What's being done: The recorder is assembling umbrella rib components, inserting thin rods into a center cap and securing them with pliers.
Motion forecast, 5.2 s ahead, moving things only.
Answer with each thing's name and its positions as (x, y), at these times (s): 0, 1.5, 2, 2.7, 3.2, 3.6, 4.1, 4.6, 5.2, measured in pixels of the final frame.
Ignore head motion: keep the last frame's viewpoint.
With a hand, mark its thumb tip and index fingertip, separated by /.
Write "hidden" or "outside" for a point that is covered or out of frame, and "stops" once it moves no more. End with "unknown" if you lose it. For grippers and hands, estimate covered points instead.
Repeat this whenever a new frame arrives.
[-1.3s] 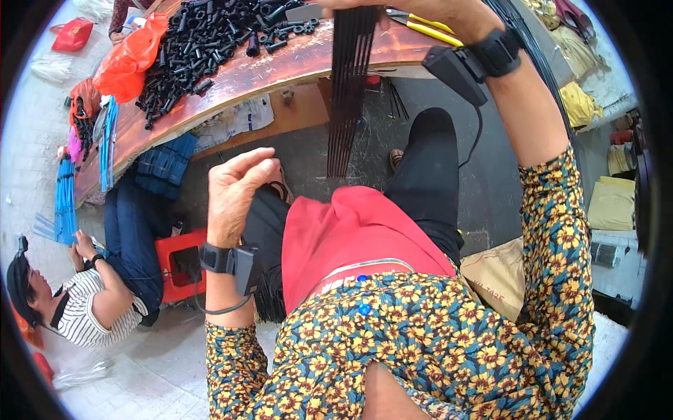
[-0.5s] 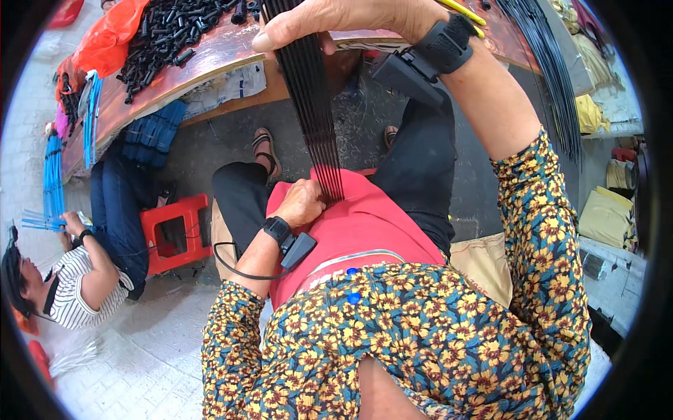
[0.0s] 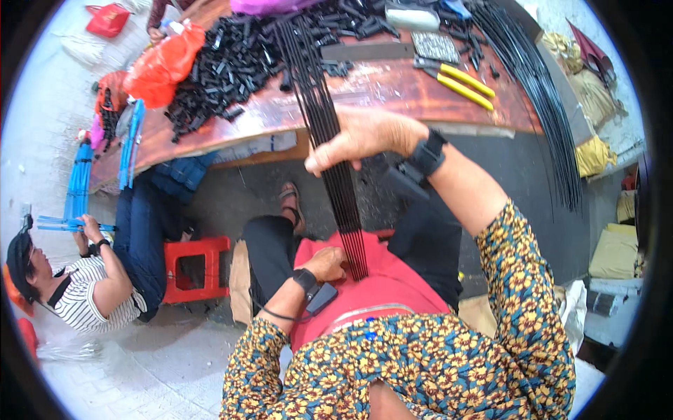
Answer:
bundle of black umbrella ribs threaded on wire: (328, 147) (351, 247) (350, 246) (349, 236) (353, 234) (356, 234) stops
long black plastic umbrella runner: (286, 80) (286, 80) (286, 80) (286, 80) (286, 80) (286, 80) (299, 79) (229, 107) (240, 109)
left hand: (341, 271)/(348, 260) (315, 182)/(317, 172) (295, 174)/(303, 169) (288, 154)/(297, 153) (291, 150)/(303, 146) (281, 144)/(303, 142) (297, 76)/(295, 71) (227, 112)/(224, 95) (242, 117)/(235, 110)
right hand: (311, 168)/(315, 164) (321, 207)/(323, 218) (318, 200)/(318, 214) (320, 186)/(317, 203) (330, 188)/(324, 198) (332, 186)/(328, 201) (333, 183)/(329, 199) (336, 184)/(333, 201) (331, 190)/(329, 206)

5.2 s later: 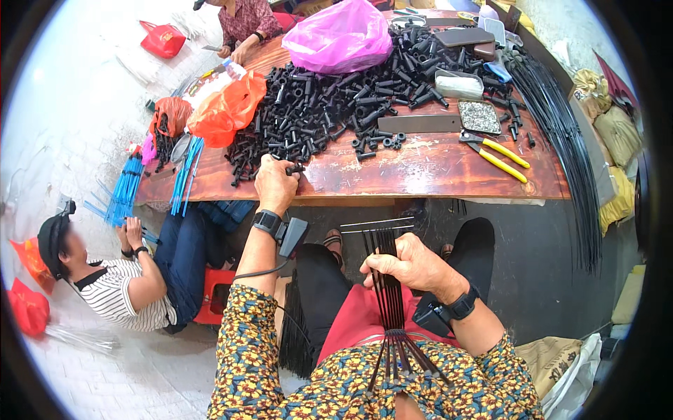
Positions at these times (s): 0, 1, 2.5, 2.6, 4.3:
long black plastic umbrella runner: (293, 169) (329, 209) (323, 212) (324, 212) (329, 218)
left hand: (294, 175)/(288, 167) (351, 210)/(354, 194) (345, 212)/(351, 191) (345, 212)/(351, 191) (358, 217)/(360, 206)

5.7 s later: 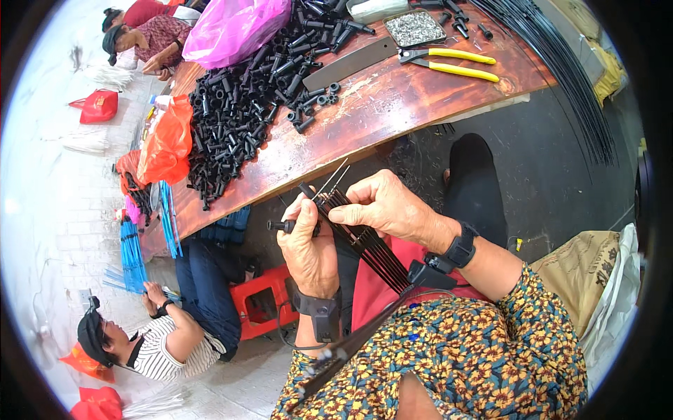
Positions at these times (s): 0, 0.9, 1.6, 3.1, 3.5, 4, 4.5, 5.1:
long black plastic umbrella runner: (284, 226) (290, 225) (288, 227) (271, 192) (292, 155) (301, 162) (303, 171) (308, 175)
small black plastic center cap: (308, 193) (314, 197) (309, 196) (327, 174) (326, 177) (329, 191) (335, 196) hidden
left hand: (303, 206)/(304, 194) (302, 212)/(312, 192) (304, 207)/(289, 181) (269, 191)/(273, 177) (291, 156)/(294, 141) (304, 166)/(302, 140) (300, 182)/(301, 142) (324, 204)/(296, 138)
right hand: (334, 214)/(347, 227) (341, 221)/(351, 229) (333, 207)/(347, 222) (341, 198)/(329, 188) (343, 205)/(333, 196) (337, 204)/(333, 201) (340, 206)/(336, 203) (343, 202)/(339, 200)

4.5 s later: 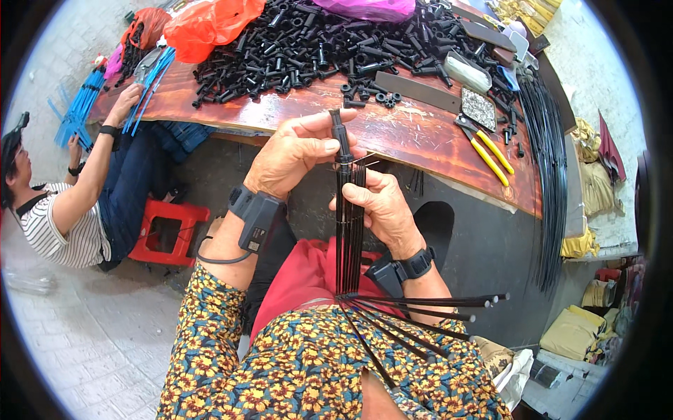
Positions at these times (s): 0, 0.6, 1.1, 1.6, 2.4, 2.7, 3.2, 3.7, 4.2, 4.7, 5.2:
bundle of black umbrella ribs threaded on wire: (349, 255) (350, 254) (350, 255) (350, 249) (347, 231) (365, 230) (328, 210) (322, 216) (327, 208) (333, 210) (332, 212)
long black plastic umbrella runner: (341, 136) (347, 143) (346, 142) (339, 147) (340, 151) (345, 142) (323, 116) (309, 121) (320, 114) (324, 119) (326, 121)
left hand: (339, 143)/(353, 114) (346, 176)/(357, 108) (338, 174)/(362, 121) (327, 182)/(353, 128) (272, 147)/(270, 101) (386, 310)/(398, 211) (328, 144)/(319, 130) (318, 140)/(313, 133) (317, 131)/(314, 122) (318, 136)/(320, 126) (321, 139)/(326, 129)
right hand: (345, 187)/(339, 183) (349, 186)/(342, 181) (348, 185)/(340, 178) (344, 188)/(334, 179) (342, 182)/(328, 162) (343, 176)/(334, 157) (321, 159)/(316, 141) (310, 167)/(305, 145) (320, 161)/(333, 156) (333, 164)/(334, 182) (332, 162)/(329, 181)

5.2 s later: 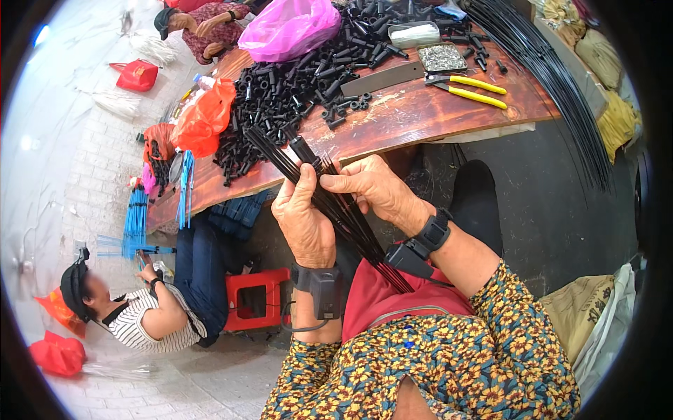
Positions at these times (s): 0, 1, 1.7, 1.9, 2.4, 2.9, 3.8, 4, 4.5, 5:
bundle of black umbrella ribs threaded on wire: (347, 218) (342, 215) (333, 217) (334, 215) (332, 214) (332, 211) (333, 210) (331, 210) (340, 212) (336, 222)
long black plastic umbrella runner: (305, 152) (299, 149) (287, 154) (290, 154) (290, 156) (292, 156) (295, 157) (293, 161) (302, 165) (296, 174)
left hand: (305, 167)/(308, 158) (302, 159)/(307, 155) (273, 166)/(295, 155) (277, 167)/(303, 155) (275, 168)/(302, 157) (274, 168)/(303, 157) (278, 170)/(310, 160) (278, 168)/(310, 159) (279, 174)/(328, 160) (271, 185)/(317, 157)
right hand: (327, 179)/(338, 195) (321, 180)/(330, 182) (306, 183)/(315, 180) (310, 189)/(319, 179) (311, 190)/(337, 196) (310, 187)/(329, 189) (315, 187)/(325, 181) (315, 188)/(321, 173) (326, 203)/(334, 185) (320, 210)/(325, 192)

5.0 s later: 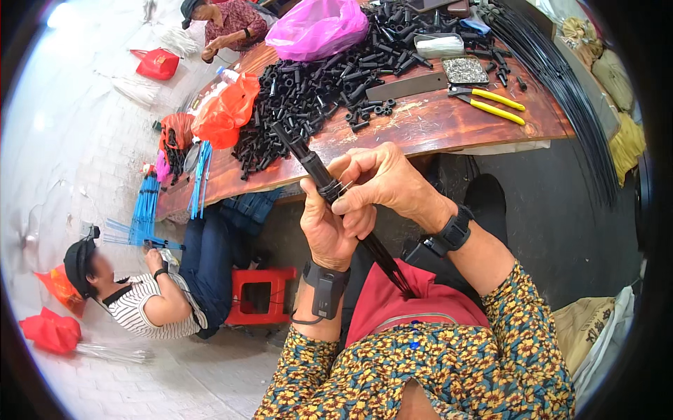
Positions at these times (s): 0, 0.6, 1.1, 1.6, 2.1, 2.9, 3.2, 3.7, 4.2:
bundle of black umbrella ribs threaded on wire: (354, 223) (346, 219) (346, 222) (350, 220) (350, 225) (357, 218) (359, 218) (370, 221) (374, 225)
long black plastic umbrella runner: (319, 172) (310, 166) (308, 170) (309, 160) (299, 171) (324, 164) (332, 164) (347, 167) (352, 169)
yellow-handled pliers: (487, 102) (487, 102) (487, 102) (487, 102) (485, 110) (380, 181) (391, 173) (415, 179) (422, 201)
left hand: (292, 181)/(341, 157) (292, 176)/(332, 153) (289, 178)/(340, 160) (297, 174)/(340, 179) (275, 180)/(334, 165) (296, 172)/(358, 159) (293, 180)/(354, 152) (383, 184)/(381, 160) (386, 193)/(386, 159)
right hand: (340, 210)/(346, 192) (334, 186)/(340, 181) (345, 180)/(341, 196) (354, 174)/(350, 193) (480, 120)/(493, 104) (403, 188)/(388, 147) (405, 179)/(395, 154) (435, 204)/(429, 172) (431, 242)/(431, 226)

